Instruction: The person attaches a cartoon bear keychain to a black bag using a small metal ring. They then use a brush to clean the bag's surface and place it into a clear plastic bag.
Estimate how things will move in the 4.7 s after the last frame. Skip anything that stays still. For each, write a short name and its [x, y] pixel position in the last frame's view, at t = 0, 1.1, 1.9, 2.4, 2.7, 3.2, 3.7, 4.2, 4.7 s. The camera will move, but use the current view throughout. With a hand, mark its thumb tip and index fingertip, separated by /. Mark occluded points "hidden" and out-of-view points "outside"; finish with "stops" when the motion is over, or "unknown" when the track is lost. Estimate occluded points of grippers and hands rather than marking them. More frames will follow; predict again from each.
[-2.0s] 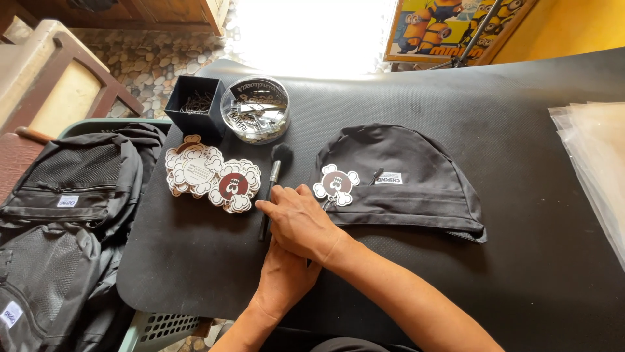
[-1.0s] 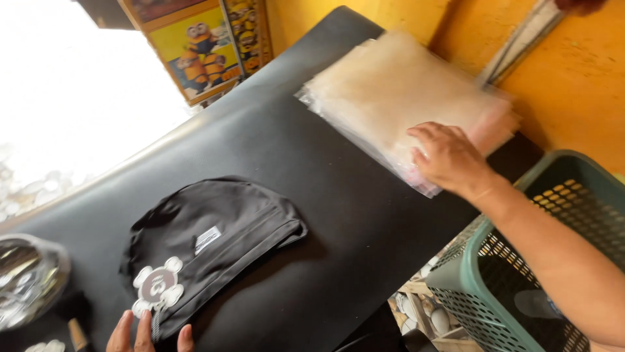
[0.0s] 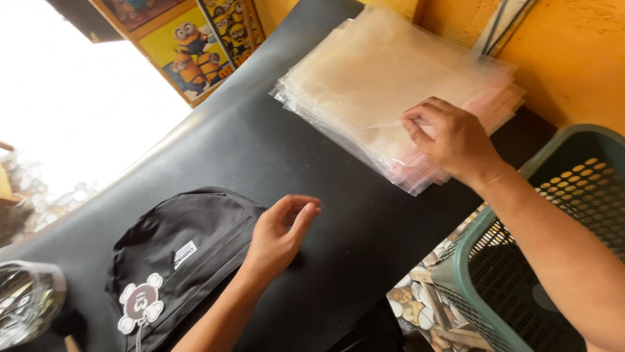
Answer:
black fabric bag with cartoon tag: [186, 259] [186, 259] [254, 246] [281, 250] [291, 244] [322, 236] [330, 241] [333, 242] [327, 241]
clear plastic zip bag: [391, 98] [198, 194] [146, 218] [161, 226] [149, 236] [142, 231] [141, 208] [158, 204] [150, 210]
left hand: [315, 205]/[318, 198] [174, 216]/[180, 218] [120, 249]/[129, 246] [133, 287]/[117, 270] [167, 304]/[146, 282] [168, 271]/[165, 284] [168, 233]/[165, 242] [209, 237]/[203, 246] [200, 248]/[200, 255]
right hand: [404, 124]/[403, 119] [254, 267]/[266, 259] [320, 234]/[321, 200] [299, 236]/[296, 194] [264, 213]/[254, 181] [315, 195]/[323, 192] [332, 204]/[325, 197] [341, 200]/[332, 188] [335, 199]/[326, 185]

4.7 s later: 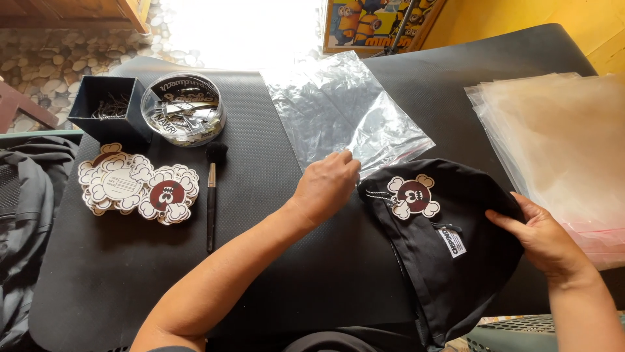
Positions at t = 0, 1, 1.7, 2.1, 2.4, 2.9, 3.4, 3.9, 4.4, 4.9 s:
black fabric bag with cartoon tag: [449, 242] [428, 250] [418, 254] [388, 252] [372, 232] [365, 203] [361, 178] [357, 172] [350, 151] [350, 151]
clear plastic zip bag: [344, 115] [339, 115] [341, 115] [341, 116] [341, 117] [351, 120] [351, 126] [346, 125] [347, 121] [346, 148]
left hand: [350, 172]/[347, 178] [345, 179]/[345, 176] [351, 175]/[342, 176] [354, 170]/[344, 176] [357, 170]/[344, 180] [346, 178]/[345, 181] [332, 186]/[341, 187] [302, 190]/[314, 188] [311, 191]/[307, 180] [294, 219]/[297, 210]
right hand: [490, 214]/[485, 198] [480, 234]/[475, 219] [468, 237]/[459, 232] [438, 228]/[429, 221] [418, 222]/[409, 215] [420, 193]/[410, 186] [414, 194]/[430, 180] [363, 257]/[351, 242] [408, 190]/[418, 154] [396, 230]/[401, 203]

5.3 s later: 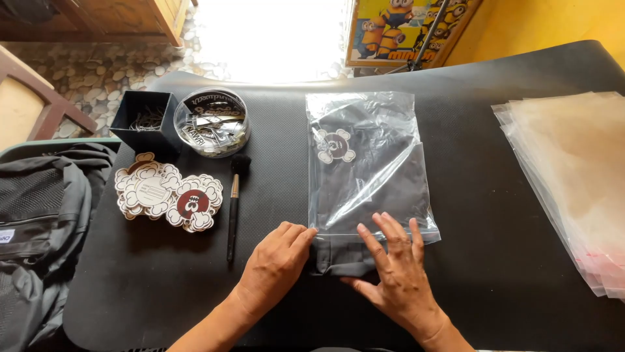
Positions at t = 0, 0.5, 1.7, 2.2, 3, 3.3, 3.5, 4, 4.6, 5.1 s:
black fabric bag with cartoon tag: [368, 191] [365, 171] [364, 160] [366, 153] stops
clear plastic zip bag: [368, 167] [365, 156] [366, 165] [365, 164] [364, 166] [356, 167] [353, 164] [347, 150] [342, 148] [340, 149]
left hand: [305, 235]/[314, 231] [305, 228]/[315, 220] [305, 243]/[314, 228] [329, 221]/[332, 222] [333, 225]/[336, 227] [324, 240]/[332, 227] [323, 241]/[328, 226] [325, 243]/[328, 225] [324, 241]/[326, 223] [322, 239]/[322, 223]
right hand: [345, 278]/[358, 229] [358, 235]/[367, 228] [355, 235]/[365, 201] [391, 224]/[388, 210] [383, 233]/[384, 222] [340, 196]/[342, 192] [274, 147]/[275, 145] [219, 110]/[215, 103] [220, 116]/[220, 116] [220, 106]/[225, 111]

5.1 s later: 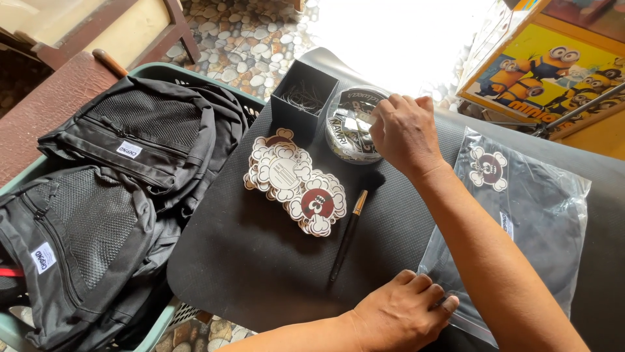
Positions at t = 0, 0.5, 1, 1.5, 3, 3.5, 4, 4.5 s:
black fabric bag with cartoon tag: [522, 225] [522, 225] [522, 225] [522, 225] [503, 237] [503, 238] [498, 237] [493, 238]
clear plastic zip bag: [518, 230] [516, 243] [539, 254] [578, 284] [516, 250] [515, 252] [511, 250] [505, 250]
black and white logo sticker: [371, 118] [434, 142] [566, 313] [502, 350] [512, 247] [510, 247] [509, 247] [502, 248]
left hand: [447, 314]/[453, 297] [444, 323]/[457, 300] [468, 306]/[470, 306] [513, 310]/[507, 307] [426, 298]/[410, 307] [420, 293]/[409, 301] [411, 288]/[403, 297] [407, 292]/[401, 303]
right hand: [382, 115]/[382, 121] [443, 146]/[437, 140] [566, 322]/[569, 312] outside/[495, 344] outside outside outside outside

